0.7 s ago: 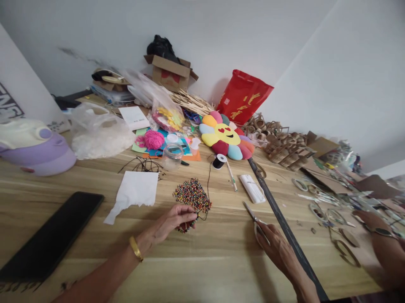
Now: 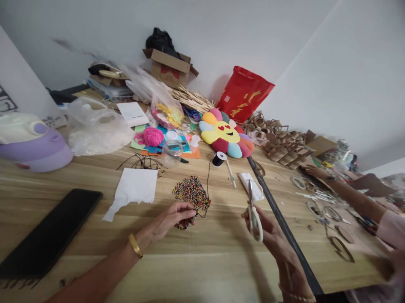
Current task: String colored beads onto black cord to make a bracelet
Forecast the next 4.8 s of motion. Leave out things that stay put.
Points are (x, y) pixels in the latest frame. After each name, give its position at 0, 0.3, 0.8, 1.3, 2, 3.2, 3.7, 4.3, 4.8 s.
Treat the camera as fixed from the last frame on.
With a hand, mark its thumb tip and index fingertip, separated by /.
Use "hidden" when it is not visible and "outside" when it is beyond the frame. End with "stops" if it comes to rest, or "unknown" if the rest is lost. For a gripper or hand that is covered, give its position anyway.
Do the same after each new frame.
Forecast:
white-handled scissors: (252, 212) (221, 203) (212, 215) (213, 217) (213, 216) (213, 216) (228, 210) (225, 218) (225, 217)
beaded bracelet: (185, 221) (186, 219) (188, 216) (190, 217) (191, 217) (190, 216) (188, 207) (189, 204) (191, 209)
black cord: (208, 187) (209, 184) (213, 181) (216, 181) stops
left hand: (198, 213)/(196, 216) (198, 209)/(193, 214) (197, 205)/(193, 209) (200, 209)/(195, 211) (202, 210)/(198, 212) (200, 209)/(197, 211) (195, 199)/(189, 201) (195, 198)/(191, 199) (196, 203)/(194, 206)
right hand: (254, 226)/(248, 204) (217, 220)/(215, 193) (202, 229)/(204, 208) (201, 231)/(203, 210) (201, 230)/(202, 211) (204, 225)/(201, 214) (217, 218)/(209, 209) (217, 226)/(210, 231) (218, 226)/(207, 226)

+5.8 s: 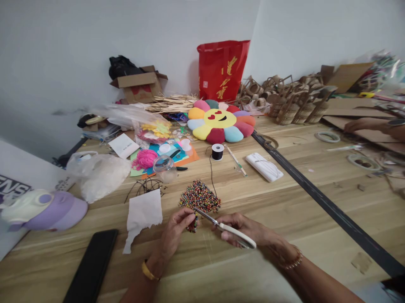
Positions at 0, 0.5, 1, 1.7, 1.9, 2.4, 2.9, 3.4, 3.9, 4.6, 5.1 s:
white-handled scissors: (221, 226) (222, 229) (221, 229) (222, 229) (221, 229) (220, 230) (214, 233) (207, 241) (211, 241) stops
beaded bracelet: (192, 223) (195, 228) (196, 229) (196, 228) (195, 228) (194, 226) (178, 213) (193, 219) (199, 222) (231, 205) (245, 202)
left hand: (196, 216)/(195, 220) (198, 219)/(199, 223) (198, 220)/(199, 225) (198, 221)/(199, 225) (198, 221)/(199, 225) (198, 219)/(198, 224) (181, 208)/(182, 207) (193, 214)/(195, 211) (195, 218)/(196, 215) (199, 218)/(200, 215) (188, 210)/(188, 209)
right hand: (222, 239)/(219, 238) (221, 243)/(218, 239) (219, 245)/(215, 235) (220, 244)/(216, 237) (219, 243)/(216, 239) (219, 241)/(214, 235) (220, 240)/(213, 232) (213, 250)/(202, 238) (214, 238)/(211, 232) (230, 202)/(231, 210) (251, 187)/(247, 186)

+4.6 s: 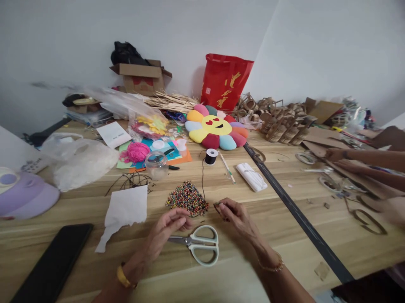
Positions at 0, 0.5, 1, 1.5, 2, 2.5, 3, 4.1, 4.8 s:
beaded bracelet: (219, 209) (231, 208) (232, 208) (231, 204) (229, 197) stops
left hand: (187, 219)/(189, 216) (177, 210)/(176, 209) (174, 208)/(175, 208) (175, 210)/(177, 210) (172, 206)/(175, 207) (167, 202)/(169, 202) (168, 203)/(171, 204) (180, 209)/(181, 208) (190, 217)/(186, 231)
right hand: (220, 206)/(219, 214) (239, 193)/(236, 193) (231, 200)/(236, 200) (228, 209)/(235, 205) (226, 198)/(230, 202) (210, 210)/(209, 214) (187, 215)/(187, 220) (198, 209)/(199, 211) (202, 193)/(201, 196)

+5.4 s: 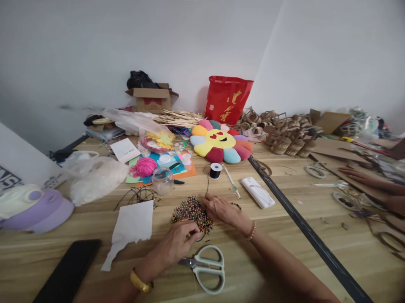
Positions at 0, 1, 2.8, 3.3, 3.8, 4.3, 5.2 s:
black cord: (206, 195) (203, 196) hidden hidden (199, 232) (202, 191) (219, 189)
spool of black cord: (215, 171) (215, 171) (205, 168) (204, 164) stops
left hand: (199, 232)/(197, 241) (206, 200)/(201, 207) unknown
right hand: (210, 205)/(206, 207) (211, 191)/(207, 191) (208, 180)/(203, 176) (213, 187)/(204, 177) (209, 219)/(207, 223) (229, 176)/(223, 176) (197, 219)/(187, 208)

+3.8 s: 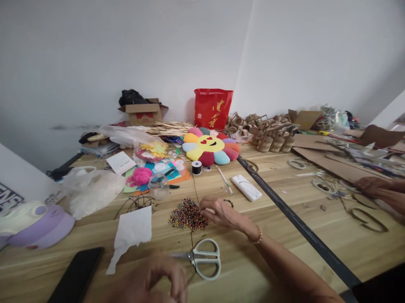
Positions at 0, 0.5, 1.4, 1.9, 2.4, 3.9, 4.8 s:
black cord: (194, 226) (196, 191) (209, 187) (206, 179) (206, 188) (202, 191) (213, 187)
left hand: (175, 290)/(169, 298) (168, 215)/(163, 223) (187, 212)/(182, 218) (182, 213)/(179, 218) (188, 225)/(190, 229) (177, 239)/(177, 243) (192, 229)/(193, 233)
right hand: (201, 213)/(200, 216) (218, 175)/(214, 176) (191, 214)/(181, 206) (200, 200)/(199, 204) (191, 227)/(189, 226) (212, 196)/(211, 199) (201, 205)/(200, 207)

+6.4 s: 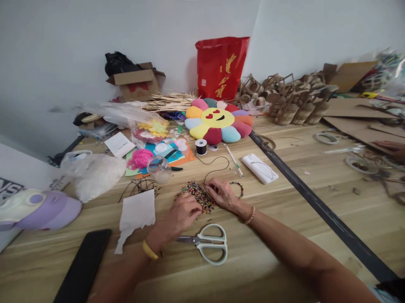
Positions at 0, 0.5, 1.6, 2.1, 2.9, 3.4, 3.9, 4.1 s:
black cord: (220, 169) (222, 169) (220, 170) (219, 172) (216, 175) (215, 174) stops
right hand: (208, 187)/(206, 190) (208, 188)/(206, 190) (207, 189)/(205, 192) (207, 191)/(205, 193) (204, 194)/(201, 194) (204, 197)/(201, 199) (198, 207)/(196, 210) (197, 207)/(195, 211)

